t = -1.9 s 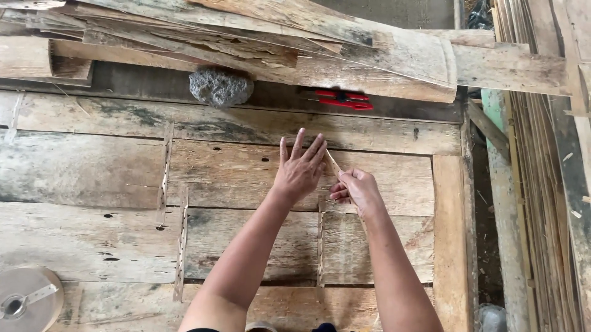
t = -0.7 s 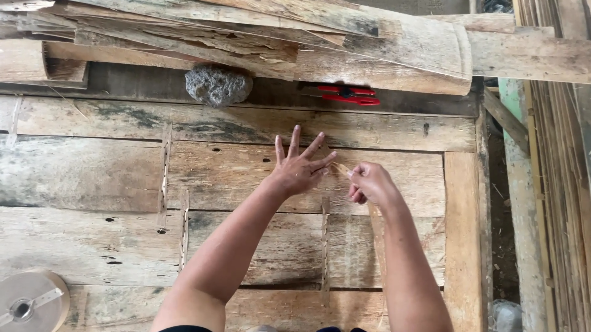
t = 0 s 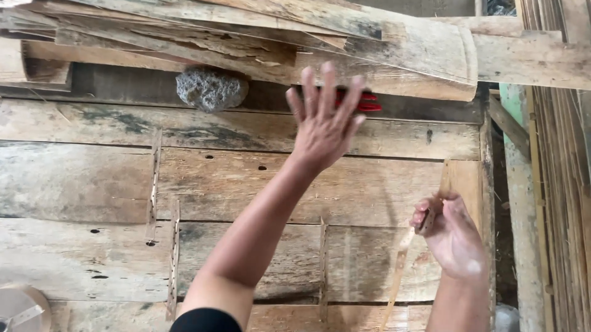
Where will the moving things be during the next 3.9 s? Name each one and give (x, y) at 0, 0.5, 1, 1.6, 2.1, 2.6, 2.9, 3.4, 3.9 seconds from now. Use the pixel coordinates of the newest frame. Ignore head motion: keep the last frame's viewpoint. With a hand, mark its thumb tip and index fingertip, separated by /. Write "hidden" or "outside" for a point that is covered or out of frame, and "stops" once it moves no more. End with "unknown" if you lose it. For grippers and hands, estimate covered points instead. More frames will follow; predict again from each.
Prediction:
strip of perforated brown paper tape: (403, 249) (410, 277) outside outside outside outside outside outside outside
left hand: (359, 119)/(356, 82) (403, 153)/(402, 145) outside outside outside outside outside outside outside
right hand: (451, 207)/(440, 197) (448, 265)/(446, 248) outside outside outside outside outside outside outside

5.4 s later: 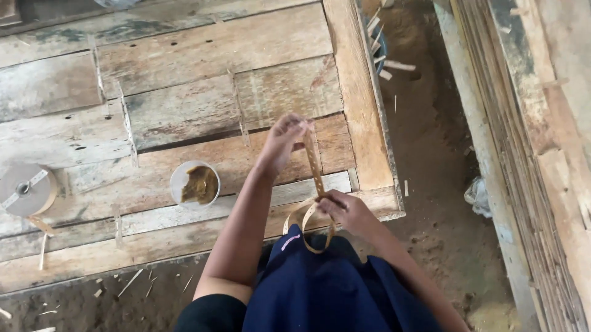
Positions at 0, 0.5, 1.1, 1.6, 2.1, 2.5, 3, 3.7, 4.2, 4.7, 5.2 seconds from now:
strip of perforated brown paper tape: (319, 189) (324, 191) (324, 191) (323, 151) (324, 171) (324, 165) (323, 164) (322, 162) (322, 165) (324, 173) (324, 187)
left hand: (306, 125)/(303, 123) (310, 153)/(312, 147) (307, 147)/(309, 143) (311, 103)/(309, 102) (305, 108)/(306, 105) (311, 111)/(309, 107) (312, 110)/(308, 104) (304, 97)/(302, 92) (316, 125)/(317, 109) (320, 139)/(316, 108) (324, 154)/(321, 133)
right hand: (318, 201)/(317, 209) (329, 147)/(320, 122) (322, 146)/(323, 120) (325, 156)/(319, 164) (327, 179)/(324, 184) (324, 173)/(322, 178) stops

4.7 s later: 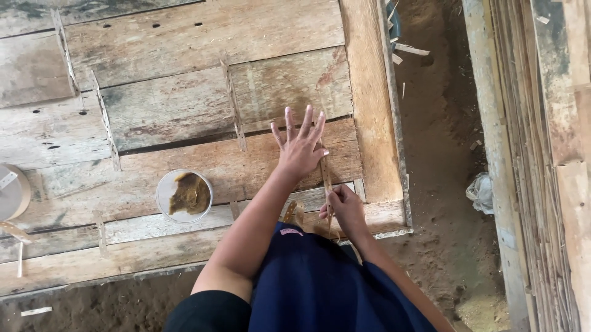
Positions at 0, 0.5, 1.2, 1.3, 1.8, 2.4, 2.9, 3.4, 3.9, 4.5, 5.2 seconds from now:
strip of perforated brown paper tape: (328, 189) (327, 204) (324, 226) (324, 227) (320, 226) (345, 253) (346, 244) (360, 227) (343, 209) (265, 253) (271, 243)
clear plastic tub with brown sponge: (185, 196) (185, 196) (185, 196) (185, 196) (185, 196) (185, 196) (185, 196) (185, 196) (185, 196) (209, 176) (270, 164)
left hand: (326, 150)/(324, 115) (329, 167)/(327, 142) (335, 186)/(331, 154) (335, 187)/(332, 154) (336, 195)/(332, 153) (348, 153)/(335, 116) (353, 117)/(335, 89) (359, 83)/(343, 51) (305, 149)/(301, 132) (212, 194)/(203, 192) (296, 202)/(293, 203)
right hand: (327, 192)/(326, 198) (324, 190)/(324, 197) (324, 194)/(327, 201) (320, 198)/(325, 204) (327, 200)/(325, 210) (348, 235)/(351, 244) (357, 238)/(359, 247) (361, 204)/(360, 217) (359, 200)/(361, 201) (299, 220)/(297, 217) (299, 212)/(303, 196)

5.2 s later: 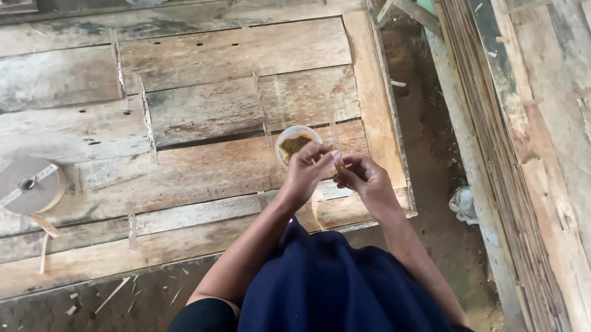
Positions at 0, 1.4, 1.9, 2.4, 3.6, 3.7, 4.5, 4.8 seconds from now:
strip of perforated brown paper tape: (321, 192) (358, 156) (362, 142) (330, 143) (546, 319) (557, 325) (375, 200) (376, 199)
left hand: (343, 155)/(338, 158) (329, 122)/(329, 134) (257, 142)/(264, 146) (253, 142)/(257, 144) (541, 287)/(555, 282) (546, 272)/(555, 267) (367, 164)/(365, 162) (367, 165)/(365, 161)
right hand: (339, 170)/(341, 159) (369, 184)/(367, 177) (414, 144)/(414, 141) (279, 178)/(283, 147) outside outside (371, 203)/(368, 212) (371, 204)/(368, 213)

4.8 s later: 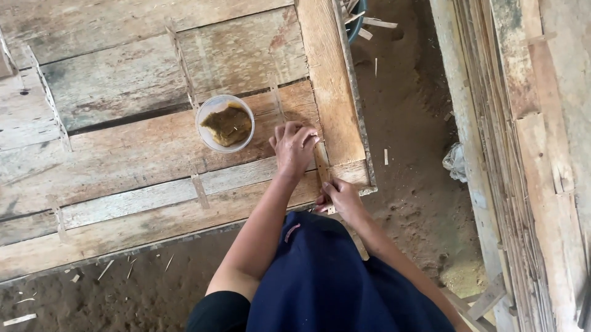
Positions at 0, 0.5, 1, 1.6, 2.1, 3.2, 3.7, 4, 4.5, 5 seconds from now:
strip of perforated brown paper tape: (325, 180) (327, 181) (327, 182) (327, 185) (314, 219) (388, 198) (301, 169) (231, 143) (254, 118) (123, 96)
left hand: (317, 139)/(314, 135) (319, 150)/(319, 137) (322, 159)/(319, 136) (329, 180)/(319, 137) (329, 181)/(318, 136) (379, 192)/(390, 156) (306, 171)/(291, 139) (185, 119)/(176, 114) (191, 115)/(190, 114) outside
right hand: (318, 187)/(315, 196) (317, 186)/(316, 197) (315, 186)/(317, 197) (317, 186)/(316, 196) (309, 198)/(311, 203) (391, 202)/(385, 195) (309, 168)/(300, 161) (264, 163)/(267, 161) (205, 152)/(212, 119) (214, 154)/(221, 121)

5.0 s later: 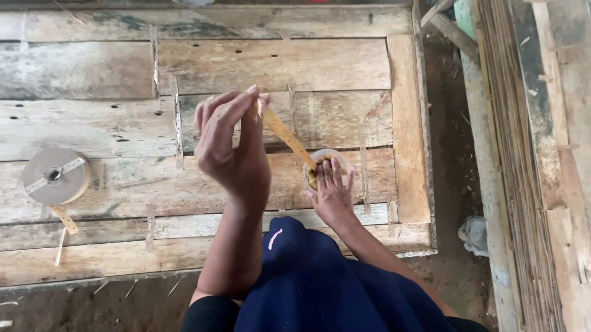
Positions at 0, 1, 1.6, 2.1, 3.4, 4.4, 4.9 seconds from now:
strip of perforated brown paper tape: (294, 143) (523, 88) (404, 82) (392, 79) (396, 74) (395, 81) (400, 94)
left hand: (260, 97)/(261, 93) outside (398, 26)/(393, 26) (388, 29)/(386, 28) (401, 29)/(395, 16) (402, 61)/(393, 41) (399, 68)/(398, 39)
right hand: (306, 193)/(319, 167) (493, 176)/(476, 182) (408, 93)/(400, 101) (394, 93)/(387, 100) (394, 93)/(386, 100) (393, 91)/(386, 98) (403, 116)/(393, 121)

